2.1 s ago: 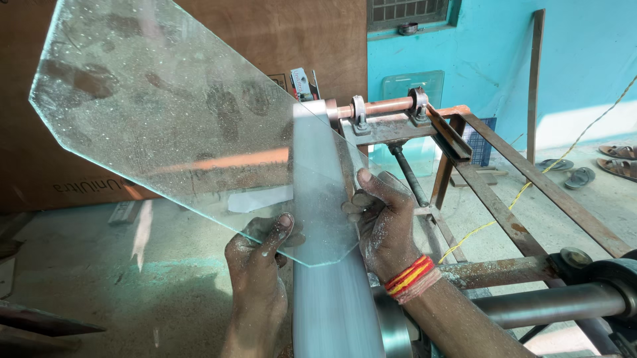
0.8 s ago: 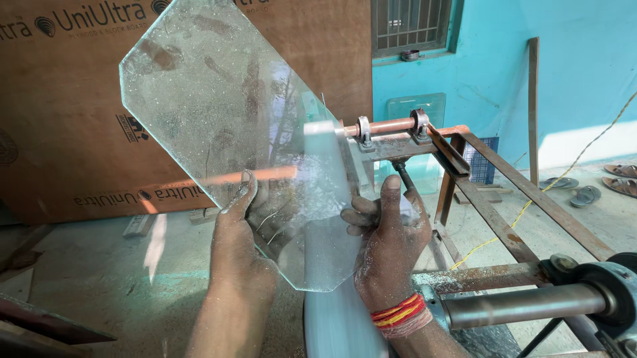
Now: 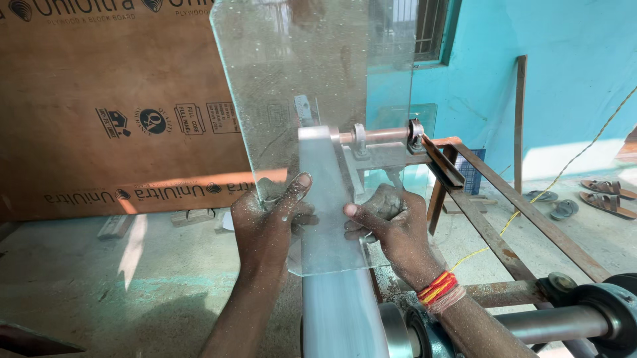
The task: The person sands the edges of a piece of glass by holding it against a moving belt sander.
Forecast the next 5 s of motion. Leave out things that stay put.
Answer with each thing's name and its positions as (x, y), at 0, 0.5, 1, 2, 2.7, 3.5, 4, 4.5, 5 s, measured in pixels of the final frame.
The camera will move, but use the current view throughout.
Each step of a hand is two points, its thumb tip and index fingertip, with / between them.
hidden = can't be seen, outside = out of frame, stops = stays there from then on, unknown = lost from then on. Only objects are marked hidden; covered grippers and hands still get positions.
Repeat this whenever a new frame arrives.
clear glass pane with cut corners: (320, 114) (337, 118) (339, 121) (329, 119) (330, 122) stops
left hand: (307, 179)/(300, 189) (317, 181)/(310, 207) (320, 183)/(311, 206) (310, 182)/(303, 212) (309, 184)/(303, 207) (310, 176)/(304, 202) stops

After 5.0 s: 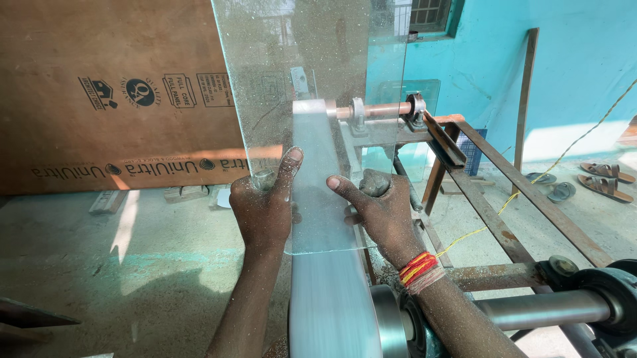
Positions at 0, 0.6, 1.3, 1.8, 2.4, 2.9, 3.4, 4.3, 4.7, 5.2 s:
left hand: (296, 155)/(292, 187) (296, 152)/(293, 179) (295, 153)/(288, 175) (295, 153)/(287, 172) (294, 153)/(287, 177) (295, 152)/(287, 176) (293, 155)/(286, 182) (293, 160)/(281, 165) (298, 160)/(290, 182) (300, 157)/(292, 183)

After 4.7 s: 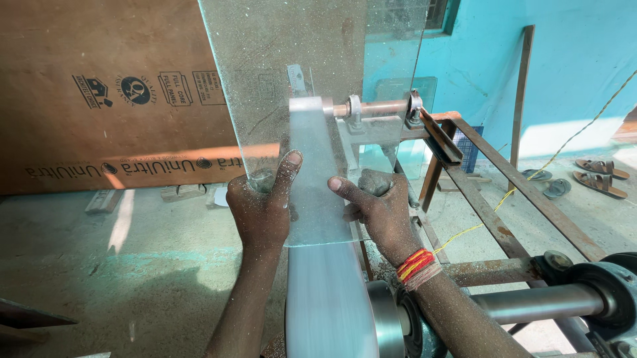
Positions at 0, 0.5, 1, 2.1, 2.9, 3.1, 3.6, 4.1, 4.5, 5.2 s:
clear glass pane with cut corners: (318, 97) (321, 98) (326, 99) (322, 102) (320, 102) (321, 101) (320, 100) (313, 100) (298, 100) (265, 106)
left hand: (296, 158)/(289, 181) (298, 156)/(290, 181) (301, 155)/(293, 187) (298, 152)/(289, 184) (298, 149)/(281, 179) (298, 152)/(287, 180) (297, 151)/(279, 177) (292, 152)/(278, 173) (280, 155)/(269, 191) (253, 159)/(252, 178)
right hand: (332, 183)/(347, 202) (333, 180)/(348, 199) (337, 180)/(352, 198) (334, 178)/(348, 187) (333, 178)/(351, 203) (333, 178)/(352, 203) (333, 180)/(348, 200) (328, 179)/(344, 197) (322, 179)/(333, 195) (304, 165)/(319, 191)

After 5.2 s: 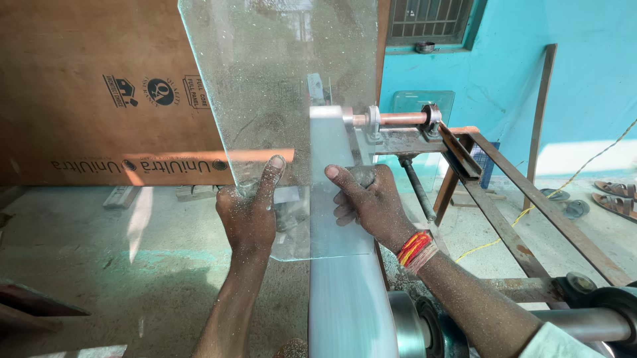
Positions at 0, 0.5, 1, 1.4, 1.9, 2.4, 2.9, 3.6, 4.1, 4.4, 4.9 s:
clear glass pane with cut corners: (294, 111) (306, 110) (309, 112) (307, 113) (307, 111) (312, 114) (317, 117) (308, 114) (306, 114) (307, 114) (345, 112)
left hand: (279, 163)/(276, 181) (285, 160)/(281, 194) (286, 159)/(274, 183) (289, 164)/(279, 191) (290, 164)/(280, 196) (297, 164)/(281, 192) (297, 165)/(279, 189) (293, 166)/(280, 199) (289, 165)/(277, 195) (292, 164)/(280, 190) (319, 160)/(299, 190)
right hand: (328, 171)/(340, 198) (336, 174)/(341, 190) (337, 173)/(346, 195) (338, 174)/(345, 196) (338, 175)/(348, 194) (341, 173)/(351, 196) (344, 174)/(352, 200) (340, 175)/(347, 198) (337, 175)/(344, 196) (339, 174)/(346, 197) (367, 172)/(385, 182)

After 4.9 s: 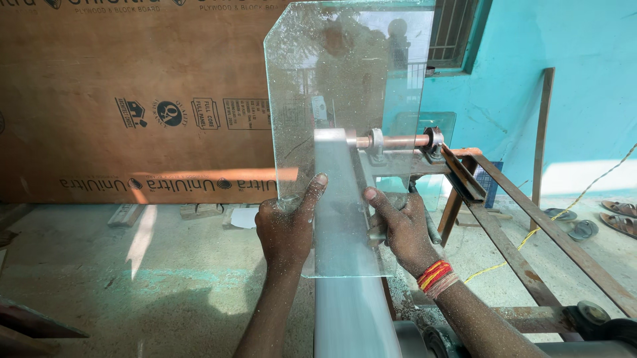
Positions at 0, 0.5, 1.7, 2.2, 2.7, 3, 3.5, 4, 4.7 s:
clear glass pane with cut corners: (348, 136) (364, 132) (311, 129) (311, 132) (311, 135) (309, 136) (329, 136) (344, 135) (359, 132)
left hand: (323, 182)/(303, 210) (334, 181)/(318, 215) (292, 183)/(284, 200) (294, 181)/(284, 210) (296, 181)/(285, 213) (295, 180)/(285, 207) (309, 181)/(294, 209) (322, 177)/(303, 202) (333, 177)/(317, 208)
right hand: (369, 193)/(387, 203) (378, 195)/(389, 212) (342, 191)/(348, 216) (341, 190)/(350, 216) (342, 188)/(352, 210) (342, 187)/(356, 206) (355, 188)/(361, 214) (372, 185)/(375, 221) (382, 187)/(387, 216)

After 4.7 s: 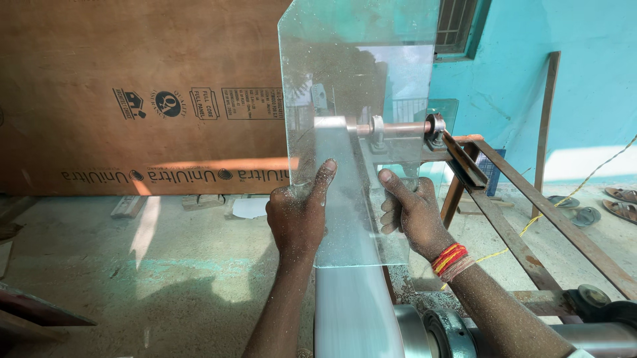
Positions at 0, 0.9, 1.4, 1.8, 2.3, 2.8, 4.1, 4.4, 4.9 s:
clear glass pane with cut corners: (359, 119) (354, 116) (313, 116) (297, 121) (316, 129) (333, 130) (334, 118) (301, 122) (303, 124)
left hand: (333, 166)/(317, 198) (326, 169)/(316, 204) (297, 175)/(288, 207) (283, 176)/(276, 206) (298, 167)/(281, 188) (313, 169)/(294, 191) (312, 173)/(302, 204) (285, 174)/(279, 203) (286, 171)/(276, 192)
right hand: (382, 176)/(388, 205) (381, 180)/(399, 189) (354, 181)/(373, 190) (337, 179)/(347, 207) (349, 174)/(357, 206) (364, 174)/(367, 205) (366, 174)/(380, 181) (340, 180)/(350, 207) (339, 174)/(349, 210)

